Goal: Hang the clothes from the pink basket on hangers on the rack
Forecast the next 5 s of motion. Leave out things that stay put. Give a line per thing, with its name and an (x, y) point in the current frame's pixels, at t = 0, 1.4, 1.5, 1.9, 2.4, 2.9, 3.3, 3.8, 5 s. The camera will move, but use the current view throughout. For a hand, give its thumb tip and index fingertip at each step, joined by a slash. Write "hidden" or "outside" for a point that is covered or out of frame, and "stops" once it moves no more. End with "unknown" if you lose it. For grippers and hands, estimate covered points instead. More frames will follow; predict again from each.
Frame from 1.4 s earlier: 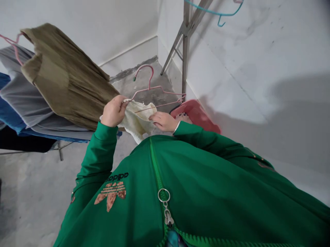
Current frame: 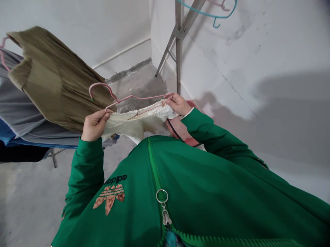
dark pink wire hanger: (129, 106) (131, 106) (137, 98) (141, 98) (129, 92) (139, 101) (128, 74) (53, 22) (37, 27)
cream lace-sleeved top: (135, 123) (134, 122) (139, 120) (144, 118) (135, 114) (146, 119) (155, 115) (96, 82) (140, 101)
left hand: (109, 114)/(112, 114) (111, 113)/(110, 107) (106, 116)/(102, 107) (108, 116)/(108, 115) (94, 111)/(95, 114) (100, 109)/(102, 110) (105, 120)/(102, 110) (114, 132)/(116, 125) (138, 140)/(141, 137)
right hand: (166, 101)/(164, 99) (158, 99)/(154, 99) (164, 94)/(160, 95) (169, 91)/(166, 91) (176, 85)/(173, 81) (171, 103)/(174, 106) (163, 85)/(161, 92) (76, 59)/(86, 65) (156, 122)/(159, 122)

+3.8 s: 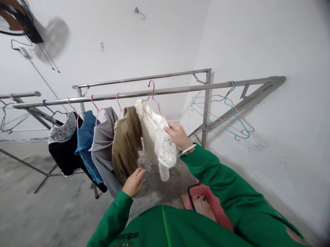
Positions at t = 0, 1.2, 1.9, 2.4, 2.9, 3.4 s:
white textured top: (204, 208) hidden hidden hidden (226, 201) (186, 196)
left hand: (143, 178)/(147, 171) (159, 202)/(161, 199) (172, 241)/(173, 242) (178, 228)/(178, 231) (203, 199)/(203, 184) (165, 164)/(163, 165)
right hand: (163, 128)/(163, 130) (182, 189)/(185, 192) unknown

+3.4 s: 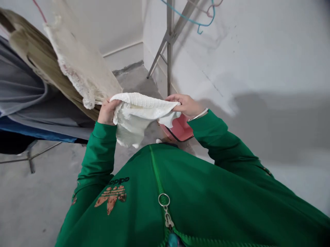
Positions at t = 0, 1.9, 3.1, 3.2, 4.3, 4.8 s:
white textured top: (140, 117) (168, 123) (141, 122) (151, 120) (154, 118) (159, 115)
left hand: (121, 97)/(122, 101) (158, 121)/(153, 115) (127, 115)/(120, 112) (126, 125)/(120, 115) (129, 126)/(124, 124) (121, 126)/(120, 123)

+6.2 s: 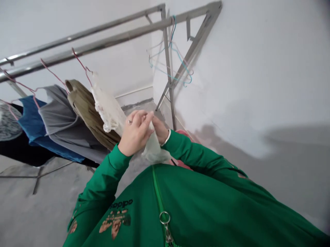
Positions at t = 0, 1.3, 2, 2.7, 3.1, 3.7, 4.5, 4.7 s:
white textured top: (154, 148) (152, 140) (146, 140) (153, 141) (160, 144) (148, 140) (156, 143) (162, 146)
pale pink wire hanger: (168, 63) (169, 63) (145, 103) (162, 91) (154, 97) (185, 119) (168, 137) (166, 133)
left hand: (150, 130)/(153, 118) (141, 125)/(139, 129) (147, 111)/(139, 119) (140, 128)/(139, 129) (137, 130)/(140, 130) (146, 126)/(145, 128) (154, 132)/(156, 133) (153, 128)/(155, 129)
right hand: (144, 115)/(143, 118) (172, 55)/(177, 61) (150, 136)/(158, 133) (165, 126)/(172, 126) (167, 127)/(176, 126) (188, 120)/(182, 121) (166, 134)/(165, 140) (165, 130)/(165, 136)

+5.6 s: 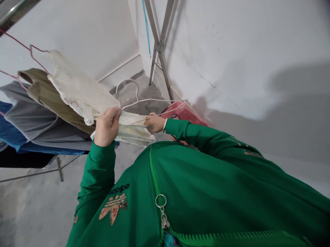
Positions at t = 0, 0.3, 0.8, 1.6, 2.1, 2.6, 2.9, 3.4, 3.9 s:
white textured top: (133, 129) (133, 131) (133, 124) (142, 125) (141, 123) (141, 122) (139, 125) (156, 126) (132, 92)
pale pink wire hanger: (142, 110) (129, 114) (126, 112) (129, 109) (133, 106) (125, 111) (125, 115) (134, 111) (76, 31)
left hand: (119, 113)/(122, 112) (111, 120)/(113, 119) (107, 118)/(110, 114) (111, 126)/(106, 117) (104, 131)/(103, 131) (108, 122)/(109, 125) (105, 123)/(106, 126) (115, 117)/(117, 115) (120, 132)/(122, 129)
right hand: (150, 131)/(146, 128) (161, 120)/(160, 119) (166, 117)/(161, 110) (160, 101)/(157, 102) (167, 97)/(165, 98) (161, 93)/(162, 101) (162, 107)/(161, 107) (173, 113)/(169, 116) (126, 49)/(131, 57)

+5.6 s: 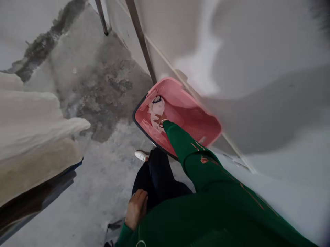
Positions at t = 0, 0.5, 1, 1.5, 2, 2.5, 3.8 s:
white garment with blue trim: (157, 111) (167, 131) hidden hidden hidden hidden outside
left hand: (146, 196)/(148, 194) (144, 190)/(146, 187) unknown

